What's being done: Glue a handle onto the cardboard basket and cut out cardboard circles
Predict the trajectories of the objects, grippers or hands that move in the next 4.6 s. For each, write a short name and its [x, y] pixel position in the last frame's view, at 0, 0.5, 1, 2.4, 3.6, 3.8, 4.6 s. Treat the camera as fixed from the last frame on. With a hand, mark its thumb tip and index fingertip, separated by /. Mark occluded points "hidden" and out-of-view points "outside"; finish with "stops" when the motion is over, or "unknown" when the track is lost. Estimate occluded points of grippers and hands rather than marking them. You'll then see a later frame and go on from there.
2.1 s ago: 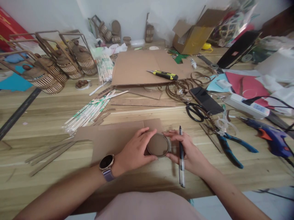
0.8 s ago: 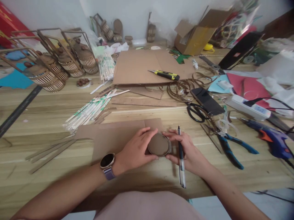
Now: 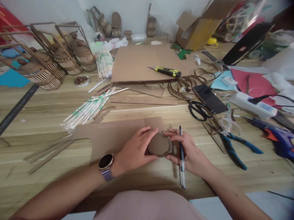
black and clear pen: [182, 157] [182, 157] [182, 157] [182, 157] [181, 157] [185, 158] [185, 145]
left hand: [156, 159]/[157, 131] [157, 156]/[161, 130] [159, 156]/[161, 132] [156, 154]/[159, 131] [157, 155]/[159, 132] [156, 155]/[159, 132] [157, 155]/[157, 123]
right hand: [167, 154]/[169, 142] [166, 154]/[168, 142] [166, 155]/[168, 142] [168, 151]/[168, 142] [168, 151]/[168, 142] [170, 151]/[170, 141] [166, 142]/[166, 142]

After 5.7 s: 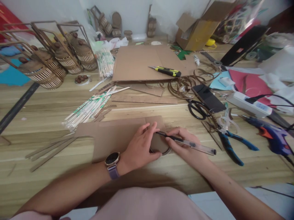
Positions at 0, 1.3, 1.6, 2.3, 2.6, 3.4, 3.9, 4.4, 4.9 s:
black and clear pen: [186, 142] [181, 144] [183, 144] [180, 145] [182, 144] [183, 150] [179, 149] stops
right hand: [167, 137]/[167, 138] [162, 142]/[162, 143] [164, 141]/[163, 143] [162, 143]/[162, 144] [163, 143]/[163, 145] [166, 148]/[166, 140] [163, 152]/[164, 138] [164, 151]/[165, 138] [166, 149]/[165, 137]

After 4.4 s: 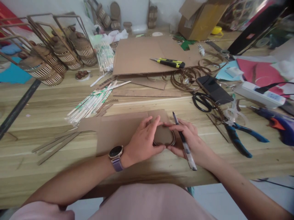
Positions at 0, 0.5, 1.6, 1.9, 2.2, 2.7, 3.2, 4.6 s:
black and clear pen: [184, 141] [183, 141] [185, 133] [185, 135] [185, 134] [185, 134] [184, 132] [177, 123]
right hand: [168, 144]/[168, 131] [169, 142]/[169, 130] [167, 132]/[164, 132] [169, 134]/[167, 138] [167, 134]/[165, 135] [169, 135]/[167, 140] [170, 135]/[170, 140] [171, 132]/[176, 137]

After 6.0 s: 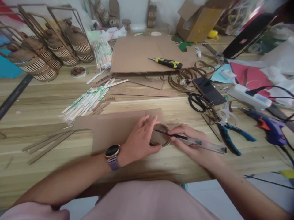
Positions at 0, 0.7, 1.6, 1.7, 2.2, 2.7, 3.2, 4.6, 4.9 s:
black and clear pen: [189, 140] [183, 134] [187, 148] [182, 149] [187, 153] [187, 117] [166, 117] [183, 119] [178, 125]
right hand: [171, 136]/[168, 135] [167, 132]/[164, 131] [171, 136]/[168, 137] [168, 137]/[164, 138] [175, 138]/[172, 140] [174, 122]/[175, 126] [160, 124]/[167, 128] [169, 125]/[168, 127] [168, 131]/[169, 135]

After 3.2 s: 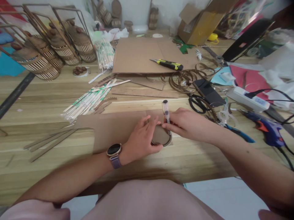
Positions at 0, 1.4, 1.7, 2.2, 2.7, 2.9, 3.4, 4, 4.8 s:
black and clear pen: [167, 117] [184, 119] [179, 125] [177, 122] [177, 121] [182, 115] [175, 121] [185, 120] [173, 121]
right hand: [161, 124]/[168, 128] [170, 125]/[169, 127] [170, 131]/[170, 135] [166, 127]/[168, 134] [168, 127]/[172, 133] [172, 122]/[175, 127] [167, 127]/[171, 133] [172, 124]/[172, 128] [162, 127]/[160, 131]

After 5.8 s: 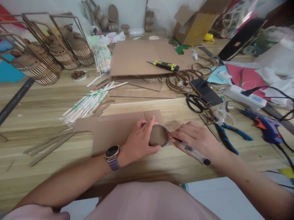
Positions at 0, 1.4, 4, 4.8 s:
black and clear pen: [187, 147] [179, 142] hidden [161, 148]
cardboard ring: [158, 135] [158, 136] [180, 122] [147, 134]
left hand: [158, 145]/[157, 116] [157, 141]/[155, 116] [111, 151]/[113, 141] [115, 151]/[115, 140]
right hand: [172, 138]/[169, 140] [173, 140]/[172, 147] unknown

